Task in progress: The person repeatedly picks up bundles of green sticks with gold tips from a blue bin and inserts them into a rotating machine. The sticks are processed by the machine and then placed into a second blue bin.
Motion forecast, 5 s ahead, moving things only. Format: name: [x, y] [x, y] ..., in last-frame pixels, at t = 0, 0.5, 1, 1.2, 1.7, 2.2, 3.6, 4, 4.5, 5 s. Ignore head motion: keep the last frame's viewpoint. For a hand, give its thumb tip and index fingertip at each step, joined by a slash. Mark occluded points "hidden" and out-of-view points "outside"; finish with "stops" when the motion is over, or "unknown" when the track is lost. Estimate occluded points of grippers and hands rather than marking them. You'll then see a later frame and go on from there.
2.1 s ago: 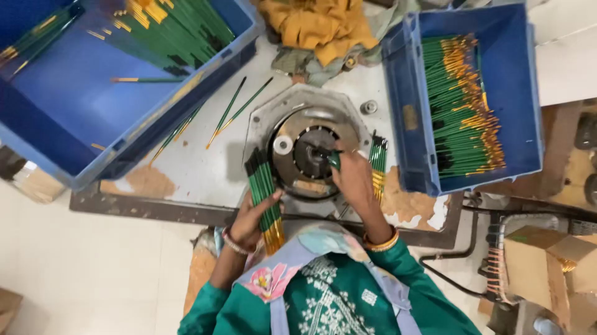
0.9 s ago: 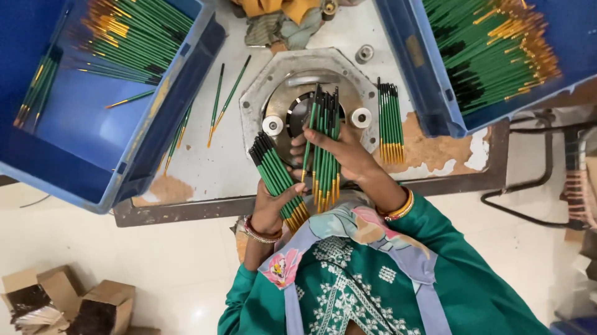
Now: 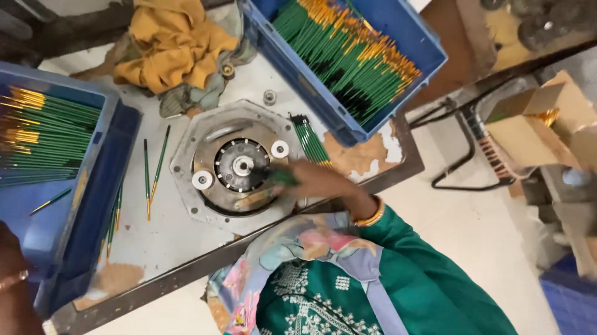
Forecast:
large bundle of green gold-tipped brushes: [135, 236] [70, 237] [33, 251] [28, 243] [34, 222] [89, 234] [52, 236] [79, 259] [60, 258] [245, 247]
bunch of green gold-tipped brushes: [280, 176] [367, 91] hidden hidden hidden hidden [372, 96] [366, 91] [343, 96] hidden
right hand: [280, 192]/[275, 174] [365, 101]/[364, 80] [371, 79]/[375, 80] [367, 75]/[371, 77] [369, 73]/[371, 71] [365, 86]/[371, 85] [357, 90]/[362, 90] [355, 85]/[359, 85] [329, 99]/[332, 89] [198, 229]/[189, 218]

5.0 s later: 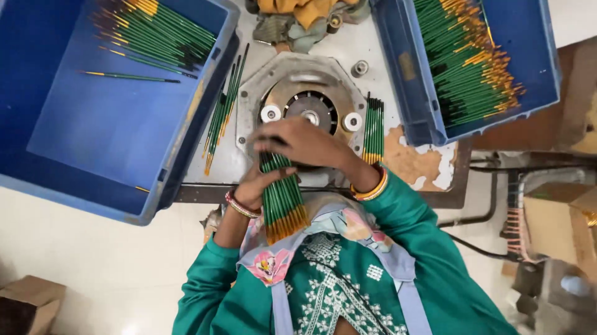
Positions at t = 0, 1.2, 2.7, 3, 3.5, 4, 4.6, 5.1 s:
large bundle of green gold-tipped brushes: [281, 191] [255, 193] [259, 190] [262, 183] [253, 191] [265, 191] [253, 186] [260, 191]
small bunch of green gold-tipped brushes: hidden [322, 120] [326, 140] [317, 150] [326, 123] [292, 174] [325, 119] [332, 137]
left hand: [286, 174]/[286, 157] [257, 176]/[257, 168] [267, 175]/[259, 157] [281, 180]/[272, 160] [255, 172]/[252, 164] [279, 184]/[273, 164] [255, 166]/[252, 161] [271, 176]/[264, 165]
right hand: [259, 150]/[253, 137] [318, 121]/[320, 119] [324, 134]/[321, 131] [322, 151]/[324, 144] [326, 132]/[328, 121] [307, 170]/[305, 157] [329, 130]/[331, 122] [316, 138]/[312, 132]

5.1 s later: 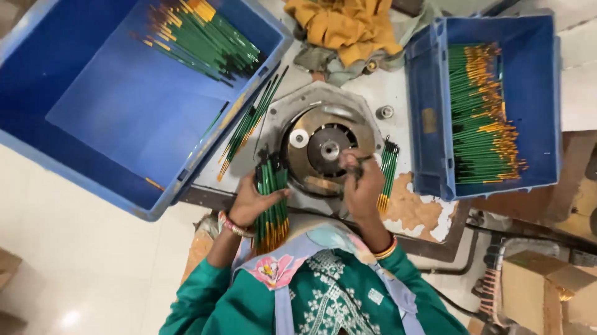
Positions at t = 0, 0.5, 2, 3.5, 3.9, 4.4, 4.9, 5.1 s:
small bunch of green gold-tipped brushes: [354, 167] [402, 172] [343, 150] [325, 174] [399, 174] [337, 151] [390, 153] [356, 156]
left hand: [285, 192]/[280, 179] [271, 171]/[269, 164] [269, 182]/[269, 175] [290, 195]/[286, 183] [279, 189]/[280, 183] [274, 192]/[272, 181] [283, 188]/[278, 179] [275, 180]/[277, 176]
right hand: [338, 165]/[336, 158] [376, 158]/[380, 156] [344, 158]/[349, 140] [315, 184]/[319, 176] [372, 166]/[376, 161] [341, 163]/[342, 146] [365, 161]/[371, 163] [360, 164]/[363, 155]

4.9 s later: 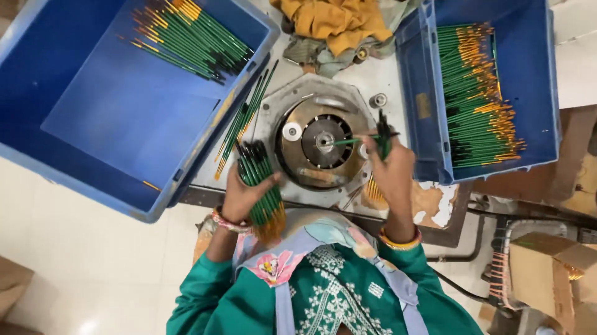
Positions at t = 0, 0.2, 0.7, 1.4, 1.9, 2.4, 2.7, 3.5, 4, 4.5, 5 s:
small bunch of green gold-tipped brushes: [383, 140] [350, 145] [347, 157] [334, 143] [334, 168] [346, 142] [330, 142] [361, 152] [350, 156] [390, 154] [334, 144]
left hand: [278, 182]/[272, 174] [270, 175]/[271, 171] [270, 184]/[264, 170] [266, 178]/[265, 168] [281, 191]/[278, 177] [269, 178]/[268, 173] [264, 180]/[259, 168] [271, 181]/[270, 171] [269, 185]/[262, 171] [268, 177]/[270, 176] [269, 188]/[269, 179]
right hand: [358, 149]/[365, 151] [354, 153]/[357, 144] [327, 153]/[329, 143] [339, 150]/[343, 134] [327, 168]/[327, 151] [351, 153]/[352, 140] [334, 150]/[339, 136] [349, 157]/[357, 153] [335, 155]/[336, 150] [364, 144]/[368, 140] [335, 159]/[335, 140]

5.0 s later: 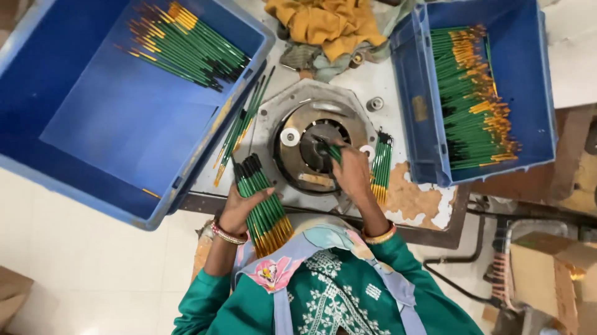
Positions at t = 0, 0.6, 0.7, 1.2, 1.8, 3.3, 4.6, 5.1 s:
small bunch of green gold-tipped brushes: [332, 151] [381, 157] [343, 152] [352, 167] [334, 150] [333, 149] [329, 149] [467, 127]
left hand: [268, 194]/[268, 186] [270, 182]/[270, 182] [268, 183]/[267, 182] [271, 194]/[267, 183] [264, 186]/[269, 181] [268, 195]/[267, 188] [262, 189]/[259, 184] [259, 190]/[257, 187]
right hand: [333, 165]/[332, 147] [359, 150]/[365, 142] [347, 159]/[353, 151] [332, 156]/[336, 151] [335, 162]/[344, 152] [332, 162]/[334, 144] [332, 161]/[334, 143] [459, 135]/[471, 120]

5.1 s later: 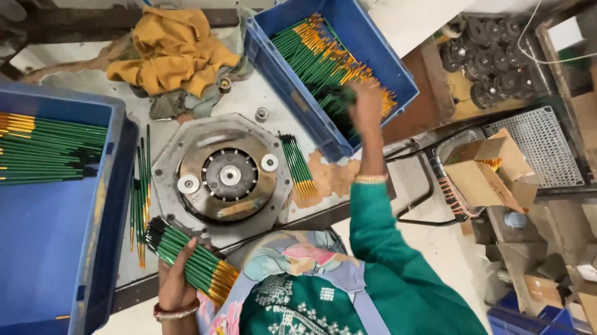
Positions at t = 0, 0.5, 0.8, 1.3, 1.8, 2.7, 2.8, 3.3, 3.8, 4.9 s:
large bundle of green gold-tipped brushes: [193, 261] [204, 256] [206, 253] [205, 251] [213, 251] [203, 256] [201, 256] [208, 252] [197, 259] [203, 257]
few green gold-tipped brushes: hidden hidden [249, 210] [247, 169] [264, 185] [246, 168] [245, 170] [243, 201] [304, 162] [294, 159]
left hand: [192, 246]/[190, 243] [215, 246]/[210, 235] [224, 247]/[217, 232] [204, 242]/[195, 233] [228, 251]/[222, 239] [207, 242]/[205, 239] [209, 243]/[206, 240] [225, 246]/[214, 231] [199, 244]/[196, 240] [205, 236]/[203, 233]
right hand: [339, 107]/[341, 92] [300, 135]/[298, 123] [262, 186]/[259, 190] [244, 169]/[246, 167] [247, 196]/[245, 195] [241, 174]/[242, 168] [243, 176]/[240, 171] [236, 214]/[230, 205] [285, 165]/[286, 164] [271, 171]/[270, 166]

